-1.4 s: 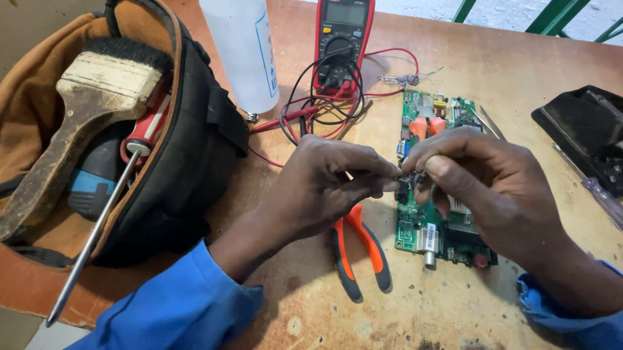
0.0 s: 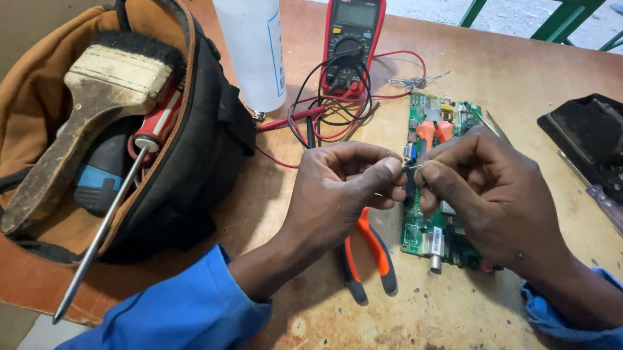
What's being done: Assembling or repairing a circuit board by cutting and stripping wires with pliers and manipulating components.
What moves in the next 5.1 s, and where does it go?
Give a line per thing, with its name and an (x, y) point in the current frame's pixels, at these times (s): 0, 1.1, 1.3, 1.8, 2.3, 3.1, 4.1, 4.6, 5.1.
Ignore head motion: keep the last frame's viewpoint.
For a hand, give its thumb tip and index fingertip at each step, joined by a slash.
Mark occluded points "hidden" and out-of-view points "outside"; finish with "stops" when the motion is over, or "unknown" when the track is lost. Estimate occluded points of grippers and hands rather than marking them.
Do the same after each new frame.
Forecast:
small black diode with wire leads: (410, 167) (411, 171) (411, 173) (415, 177) (410, 185) (382, 160) (372, 167) (385, 184) (385, 184)
tangled bunch of silver solder wire: (411, 83) (411, 83) (411, 83) (411, 83) (411, 83) (411, 83) (411, 83) (405, 105) (400, 129)
left hand: (399, 162)/(401, 165) (404, 163)/(403, 170) (401, 163)/(407, 170) (416, 191)/(411, 192) (404, 205)/(407, 212) (375, 153)/(365, 171) (363, 166)/(354, 169) (359, 163)/(355, 168) (368, 154)/(361, 131)
right hand: (424, 166)/(433, 178) (424, 169)/(439, 176) (428, 173)/(448, 161) (430, 172)/(448, 161) (420, 181)/(435, 174) (398, 163)/(411, 158) (376, 163)/(382, 158) (395, 81)/(388, 74) (421, 37)/(413, 41)

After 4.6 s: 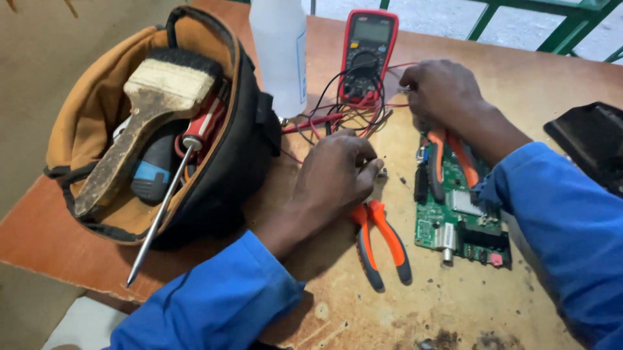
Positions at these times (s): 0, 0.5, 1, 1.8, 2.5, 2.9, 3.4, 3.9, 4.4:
tangled bunch of silver solder wire: (421, 111) (416, 132) (411, 156) (407, 158) (402, 140) (397, 159) (398, 159) (411, 156) (388, 177)
left hand: (378, 163)/(374, 167) (388, 154)/(381, 134) (410, 163)/(414, 132) (414, 163)/(405, 162) (394, 148)/(381, 147) (409, 173)/(402, 153) (409, 164)/(394, 160) (388, 168)/(400, 152) (405, 167)/(386, 172)
right hand: (409, 90)/(403, 83) (436, 50)/(429, 53) (411, 156)/(404, 148) (409, 150)/(405, 139) (409, 143)/(411, 162) (400, 155)/(412, 188) (405, 160)/(415, 196) (417, 150)/(409, 177) (415, 149)/(419, 169)

